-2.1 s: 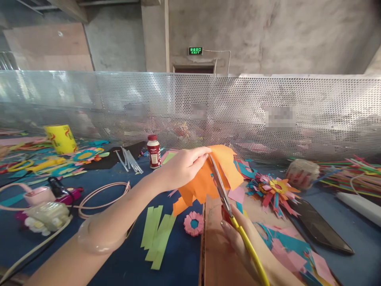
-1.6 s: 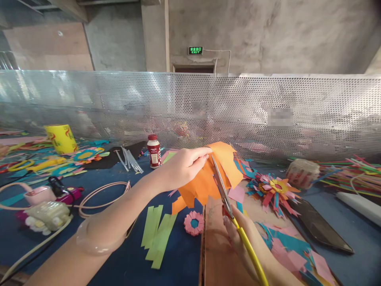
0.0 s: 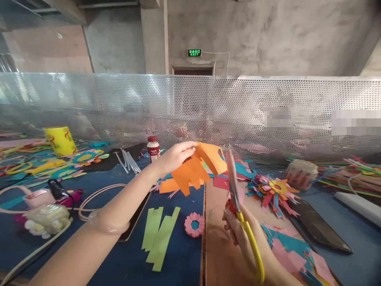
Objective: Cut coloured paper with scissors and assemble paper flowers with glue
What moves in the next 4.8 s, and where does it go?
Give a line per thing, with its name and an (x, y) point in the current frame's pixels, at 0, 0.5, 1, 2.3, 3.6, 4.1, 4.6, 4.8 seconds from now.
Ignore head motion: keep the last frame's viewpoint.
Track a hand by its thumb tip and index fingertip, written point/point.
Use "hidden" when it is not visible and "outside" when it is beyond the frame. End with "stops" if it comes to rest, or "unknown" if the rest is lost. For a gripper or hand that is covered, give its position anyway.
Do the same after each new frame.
scissors with red and yellow handles: (238, 211) (256, 205) (256, 204) (266, 187) (248, 199) (235, 204) (225, 211) (228, 210)
orange paper sheet with cut-outs: (195, 167) (202, 194) (201, 192) (218, 182) (210, 180) (207, 174) (213, 170) (219, 174)
left hand: (195, 149)/(198, 145) (206, 189)/(210, 191) (196, 183)/(202, 188) (207, 175)/(194, 189) (201, 174)/(196, 172) (193, 162)/(188, 162) (196, 157)/(192, 158) (200, 159)/(196, 161)
right hand: (225, 211)/(224, 214) (229, 197)/(235, 209) (233, 196)/(244, 207) (238, 184)/(245, 186) (232, 198)/(238, 194) (224, 212)/(230, 208) (217, 212)/(224, 221) (220, 220)/(220, 236)

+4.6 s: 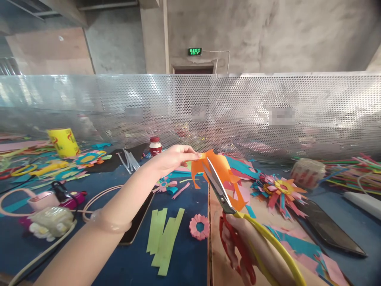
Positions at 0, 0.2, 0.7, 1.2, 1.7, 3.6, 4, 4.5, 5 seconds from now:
scissors with red and yellow handles: (232, 213) (235, 212) (237, 210) (238, 211) (238, 211) hidden (242, 212) (244, 211) (246, 210)
orange paper sheet with cut-outs: (218, 171) (224, 175) (233, 181) (238, 185) (238, 185) (218, 191) (218, 191) (218, 191) (221, 189)
left hand: (201, 157)/(197, 158) (205, 160)/(200, 161) (214, 165)/(207, 166) (218, 168)/(212, 171) (219, 170)/(209, 172) (197, 179)/(196, 180) (181, 201)/(178, 202) (173, 205)/(174, 204) (204, 179)/(206, 178)
right hand: (224, 214)/(231, 224) (227, 222)/(227, 239) (226, 221)/(218, 218) (225, 210)/(228, 241) (221, 205)/(224, 235) unknown

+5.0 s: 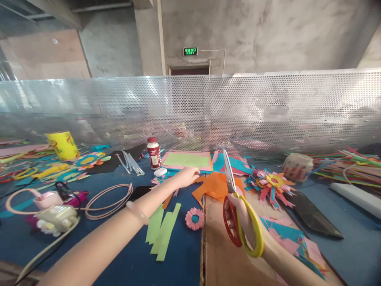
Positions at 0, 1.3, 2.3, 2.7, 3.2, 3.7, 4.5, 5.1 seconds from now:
orange paper sheet with cut-outs: (214, 184) (202, 138) (208, 140) (214, 143) (214, 144) (215, 144) (216, 143) (213, 146)
left hand: (199, 176)/(201, 175) (198, 130)/(195, 130) (205, 128)/(202, 128) (211, 132)/(207, 132) (213, 133)/(209, 134) (213, 132)/(208, 133) stops
right hand: (229, 194)/(227, 210) (225, 201)/(228, 211) (226, 201)/(228, 213) (226, 202)/(228, 212) (227, 201)/(230, 212) (226, 202)/(228, 213) (229, 200)/(234, 217) (222, 204)/(226, 213)

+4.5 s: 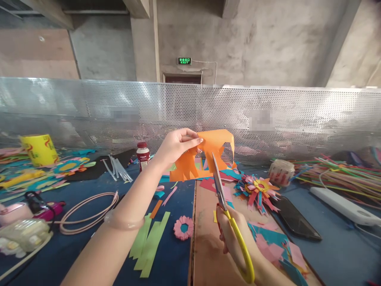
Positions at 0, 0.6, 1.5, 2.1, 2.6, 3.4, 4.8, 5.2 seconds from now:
scissors with red and yellow handles: (225, 211) (222, 211) (221, 210) (224, 208) (227, 207) (225, 208) (219, 213) (217, 218)
orange paper sheet with cut-outs: (205, 151) (202, 153) (202, 153) (211, 157) (211, 164) (210, 166) (207, 170) (210, 170)
left hand: (203, 141)/(198, 141) (200, 140)/(196, 140) (200, 140)/(196, 140) (209, 147)/(204, 147) (213, 153)/(208, 154) (213, 155)/(207, 155) (206, 155)/(204, 155) (199, 157)/(199, 158)
right hand: (218, 207)/(223, 224) (212, 211)/(216, 221) (211, 219)/(210, 220) (211, 212)/(210, 216) (215, 207)/(214, 214) (215, 206)/(215, 215) (209, 209)/(212, 230) (204, 214)/(206, 232)

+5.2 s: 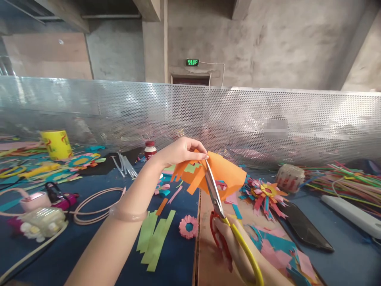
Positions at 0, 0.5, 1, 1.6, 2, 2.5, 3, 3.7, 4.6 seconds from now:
scissors with red and yellow handles: (223, 218) (218, 223) (217, 224) (215, 226) (218, 221) (251, 203) (248, 203) (242, 206) (241, 208)
orange paper sheet with cut-outs: (218, 171) (213, 183) (208, 189) (210, 190) (208, 166) (206, 168) (200, 200) (194, 200) (194, 200)
small orange paper strip: (196, 181) (184, 186) (176, 189) (176, 189) (165, 241) (165, 241) (165, 241) (167, 246) (160, 205)
left hand: (207, 158)/(207, 158) (197, 163)/(199, 164) (195, 170)/(193, 172) (195, 169)/(192, 170) (194, 152)/(193, 155) (203, 164)/(202, 166) (189, 215)/(183, 208) (169, 254)/(172, 236) (161, 205)/(158, 200)
right hand: (210, 214)/(212, 232) (213, 229)/(216, 251) unknown

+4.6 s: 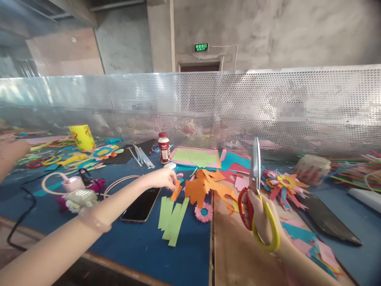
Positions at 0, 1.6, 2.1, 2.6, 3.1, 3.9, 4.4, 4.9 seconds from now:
scissors with red and yellow handles: (257, 195) (269, 193) (269, 197) (267, 199) (269, 193) (279, 187) (278, 188) (264, 190)
orange paper sheet with cut-outs: (207, 187) (214, 157) (216, 152) stops
blue paper sheet: (236, 161) (236, 161) (236, 161) (245, 159) (237, 132) (209, 160) (207, 158) (207, 158)
red paper piece with round hole: (228, 176) (228, 176) (228, 176) (228, 176) (228, 176) (228, 176) (232, 178) (220, 172)
left hand: (176, 191)/(173, 186) (218, 149)/(217, 147) (224, 171)/(230, 164) (235, 162)/(233, 157) (225, 133)/(224, 130) (208, 159)/(208, 154) (229, 179)/(229, 178) (213, 164)/(214, 160)
right hand: (247, 191)/(247, 210) (261, 183)/(252, 199) (262, 189)/(251, 201) (255, 191)/(245, 205) (262, 183)/(254, 197) (268, 179)/(261, 188) (263, 180)/(259, 193) unknown

